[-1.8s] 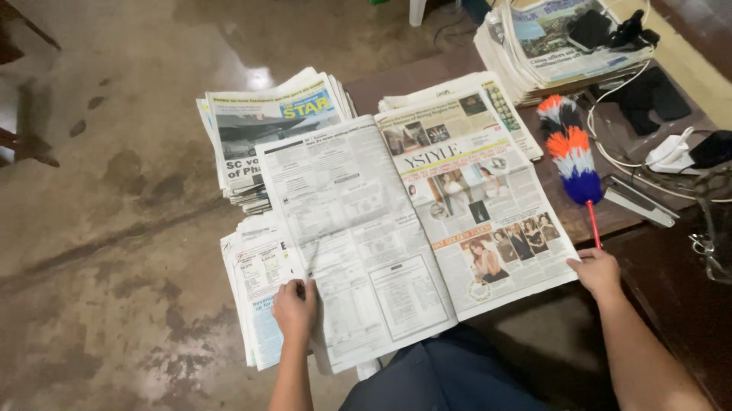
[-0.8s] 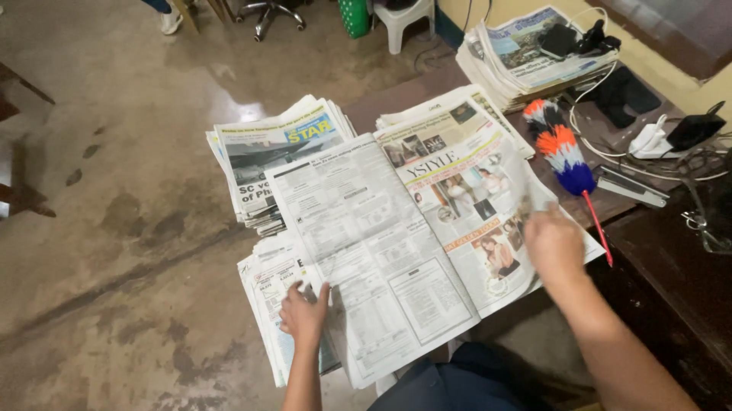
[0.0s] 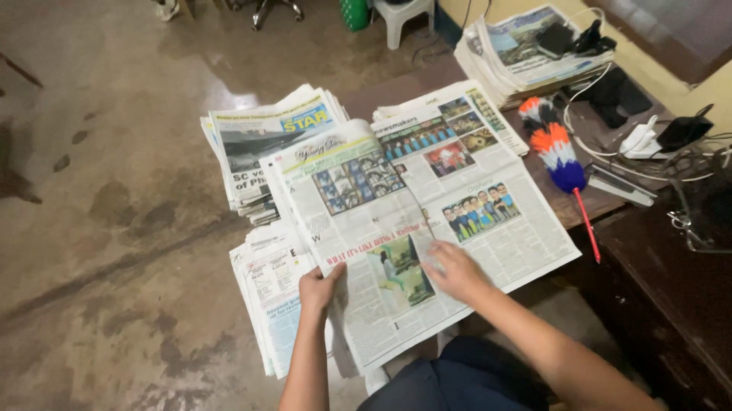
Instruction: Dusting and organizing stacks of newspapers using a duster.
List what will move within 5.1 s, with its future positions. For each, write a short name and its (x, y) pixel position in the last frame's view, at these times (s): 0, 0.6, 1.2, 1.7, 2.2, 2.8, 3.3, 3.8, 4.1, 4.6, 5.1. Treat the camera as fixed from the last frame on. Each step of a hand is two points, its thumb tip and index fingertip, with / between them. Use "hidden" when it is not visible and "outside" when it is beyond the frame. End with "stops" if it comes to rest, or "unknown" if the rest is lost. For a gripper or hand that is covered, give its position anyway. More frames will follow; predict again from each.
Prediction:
multicolored duster with red handle: (564, 166) (564, 166) (550, 154) (362, 279) (376, 269) (487, 277) (545, 231) (579, 155) (587, 159) stops
left hand: (345, 267)/(336, 270) (333, 283)/(313, 287) (330, 280)/(321, 289) (322, 282)/(317, 288) (325, 284)/(317, 288) (332, 277)/(325, 281) (330, 282)/(322, 285) (329, 283)/(320, 287) (329, 286)/(320, 290) (329, 287)/(321, 293) (333, 286)/(326, 290)
right hand: (423, 269)/(426, 254) (451, 268)/(460, 242) (569, 230)/(594, 223) (453, 288)/(437, 271) (468, 298)/(470, 293) (545, 360)/(544, 352) (573, 310)/(572, 330) (588, 236)/(589, 229) (547, 234)/(547, 223) (549, 240)/(552, 233) (492, 246)/(494, 243)

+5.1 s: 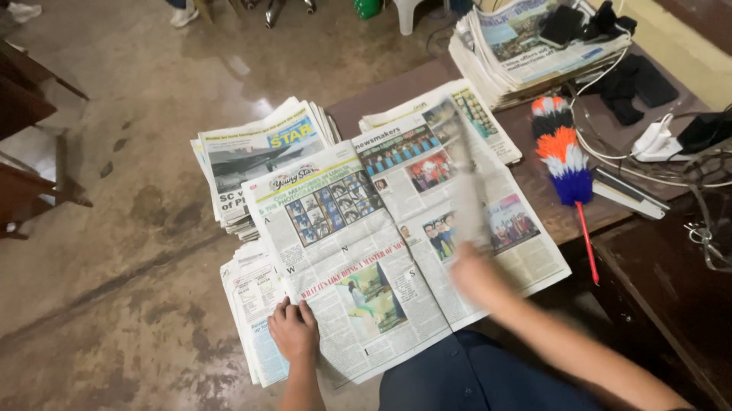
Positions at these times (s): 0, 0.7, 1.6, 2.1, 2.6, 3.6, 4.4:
multicolored duster with red handle: (568, 174) (568, 174) (568, 174) (558, 161) (480, 182) (412, 247) (418, 244)
left hand: (302, 303)/(297, 307) (339, 263)/(314, 265) (305, 285)/(295, 283) (305, 287)/(295, 286) (304, 287)/(295, 286) (303, 286)/(295, 285) (301, 291)/(286, 290)
right hand: (463, 262)/(467, 258) (392, 341)/(396, 338) (476, 260)/(470, 237) (573, 255)/(585, 248) (498, 273)/(500, 264) (473, 304)/(470, 301) (490, 297)/(485, 289)

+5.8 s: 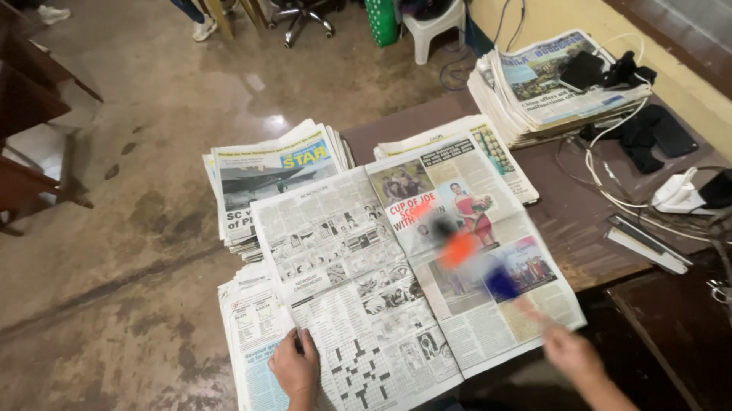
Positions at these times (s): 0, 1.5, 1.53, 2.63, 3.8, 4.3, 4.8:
multicolored duster with red handle: (486, 271) (590, 219) (590, 219) (590, 219) (367, 329) (360, 345) (433, 333)
left hand: (305, 333)/(297, 333) (302, 332)/(298, 339) (300, 331)/(294, 334) (321, 331)/(305, 337) (310, 354)/(303, 359) (308, 360)/(300, 365) (305, 351)/(298, 359)
right hand: (546, 337)/(547, 338) (564, 307)/(578, 297) (566, 307)/(576, 298) (473, 303)/(479, 276) (470, 331)/(448, 333) (464, 349)/(450, 341) (515, 373)/(508, 374)

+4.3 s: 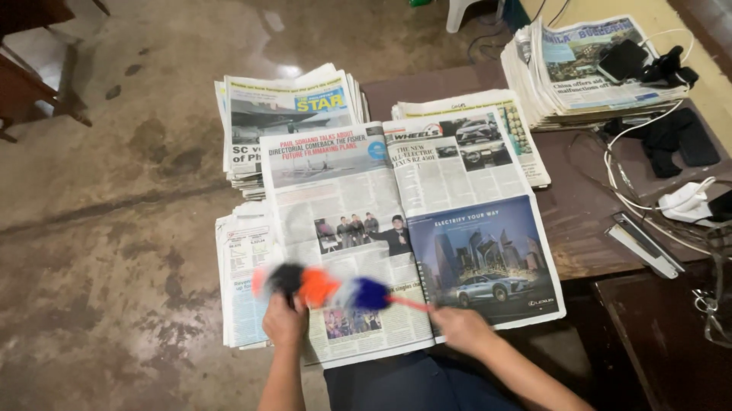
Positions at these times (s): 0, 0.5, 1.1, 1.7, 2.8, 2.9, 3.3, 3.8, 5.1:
multicolored duster with red handle: (349, 292) (420, 293) (590, 202) (590, 202) (590, 202) (590, 202) (585, 202) (544, 157) (434, 239)
left hand: (297, 299)/(288, 303) (295, 290)/(287, 296) (295, 290)/(288, 297) (298, 285)/(282, 282) (304, 282)/(292, 289) (303, 283)/(292, 292) (303, 285)/(293, 295) (308, 298)/(298, 301) (292, 295)/(288, 298)
right hand: (448, 311)/(436, 302) (491, 341)/(484, 341) (557, 274)/(571, 260) (556, 278)/(557, 274) (486, 273)/(486, 254) (538, 264)/(544, 255) (573, 284)/(583, 285) (528, 271)/(537, 275) (465, 334)/(465, 330)

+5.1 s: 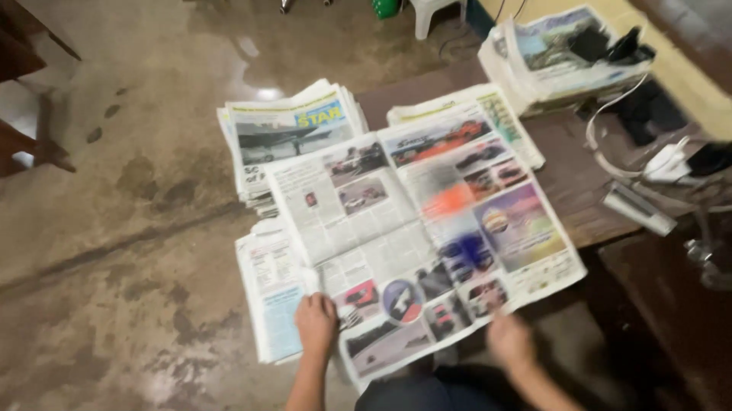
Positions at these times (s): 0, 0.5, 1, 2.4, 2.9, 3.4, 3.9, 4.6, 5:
open newspaper: (423, 219) (423, 229) (430, 228) (429, 245) (425, 237) (430, 231) (428, 224) (426, 233) (431, 235)
multicolored duster with red handle: (461, 234) (588, 207) (572, 206) (606, 205) (606, 205) (598, 199) (405, 248) (378, 308) (440, 264)
left hand: (329, 304)/(325, 307) (331, 304)/(326, 311) (334, 300)/(328, 307) (372, 313)/(364, 315) (346, 314)/(340, 325) (333, 320)/(328, 329) (333, 321)/(328, 331) (331, 329)/(326, 335) (333, 329)/(331, 339)
right hand: (498, 323)/(498, 319) (590, 291)/(592, 274) (594, 288)/(596, 270) (476, 276)/(470, 280) (478, 276)/(480, 254) (602, 270)/(623, 260) (478, 310)/(464, 300) (464, 321)/(455, 319) (501, 331)/(494, 316)

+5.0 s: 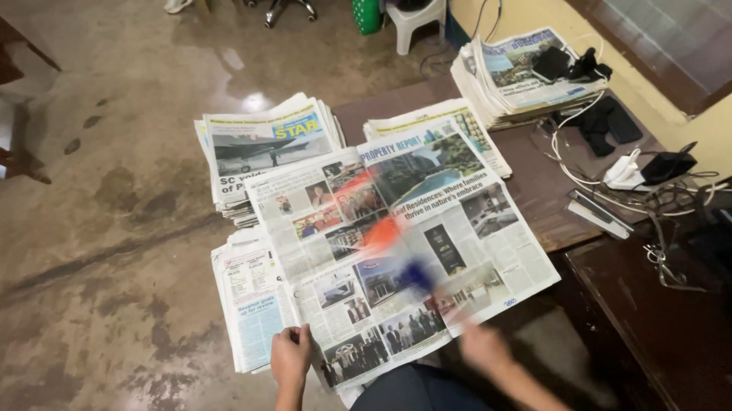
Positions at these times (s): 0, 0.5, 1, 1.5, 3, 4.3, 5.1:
multicolored duster with red handle: (406, 263) (546, 246) (558, 201) (548, 201) (548, 201) (521, 182) (325, 282)
left hand: (304, 330)/(303, 340) (306, 328)/(302, 338) (328, 351)/(310, 355) (303, 346)/(294, 341) (299, 313)/(297, 319) (314, 308)/(305, 333) (292, 291)/(286, 293)
right hand: (471, 325)/(464, 311) (576, 328)/(578, 317) (559, 259)/(569, 251) (543, 273)/(548, 270) (446, 276)/(461, 259) (515, 272)/(517, 264) (416, 303)/(402, 286)

